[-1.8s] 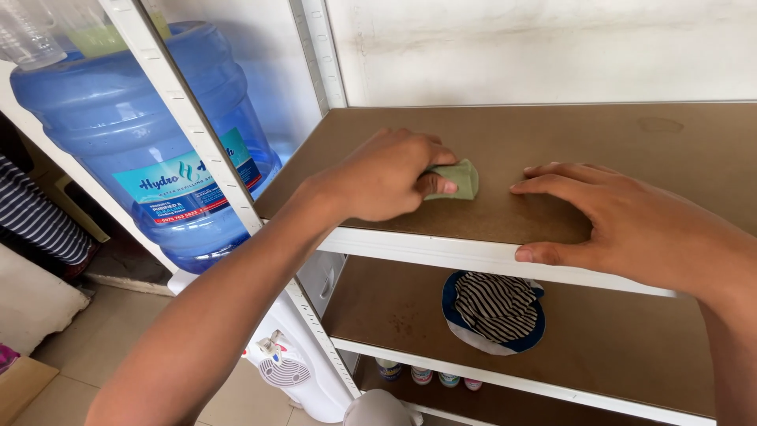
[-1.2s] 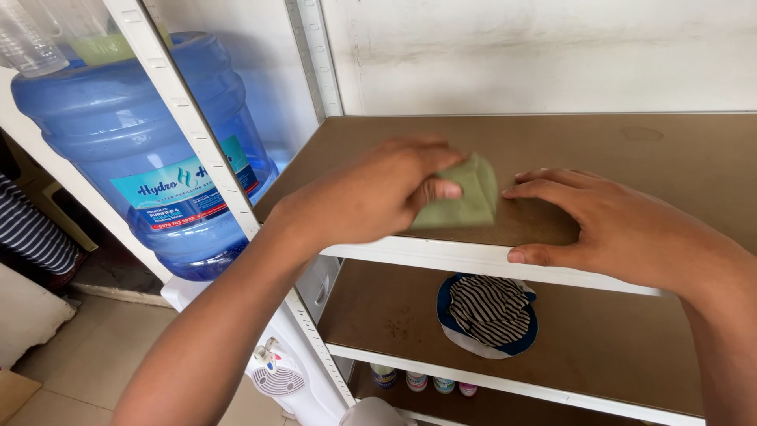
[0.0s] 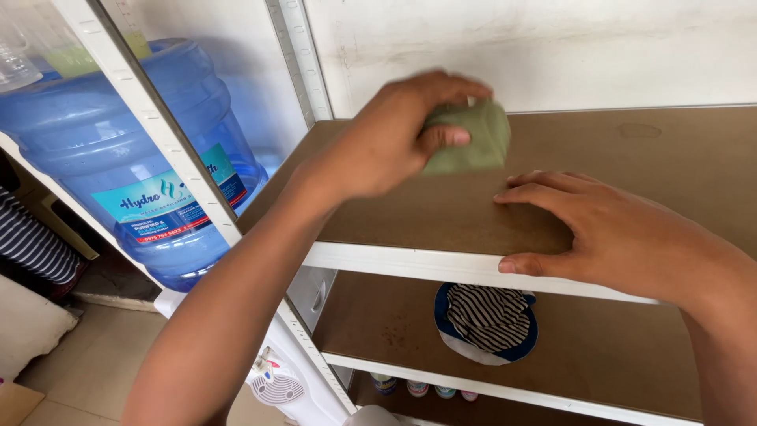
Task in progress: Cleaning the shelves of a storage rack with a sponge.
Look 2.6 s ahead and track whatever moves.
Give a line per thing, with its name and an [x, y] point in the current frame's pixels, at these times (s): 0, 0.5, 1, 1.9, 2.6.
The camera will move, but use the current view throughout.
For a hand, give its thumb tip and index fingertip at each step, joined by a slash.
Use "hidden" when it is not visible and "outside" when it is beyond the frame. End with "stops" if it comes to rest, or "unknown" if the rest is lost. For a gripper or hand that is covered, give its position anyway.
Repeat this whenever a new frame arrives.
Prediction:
green sponge: [471, 138] [454, 104] [453, 97] [463, 156] [477, 250]
left hand: [468, 131]/[481, 90] [431, 110]/[451, 86] [436, 112]/[449, 82] [433, 167]/[446, 170] [421, 257]/[461, 251]

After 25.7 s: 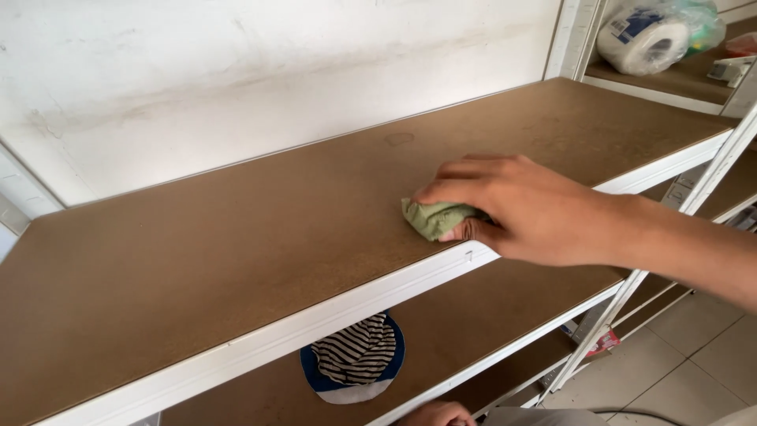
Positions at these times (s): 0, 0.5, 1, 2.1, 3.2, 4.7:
green sponge: [438, 217] [540, 238] [477, 67] [439, 101] [592, 185] [469, 91]
right hand: [474, 228]/[423, 205] [562, 300]/[529, 261] [590, 241]/[629, 193] [557, 312]/[568, 250] [569, 299]/[586, 233] [565, 295]/[580, 233]

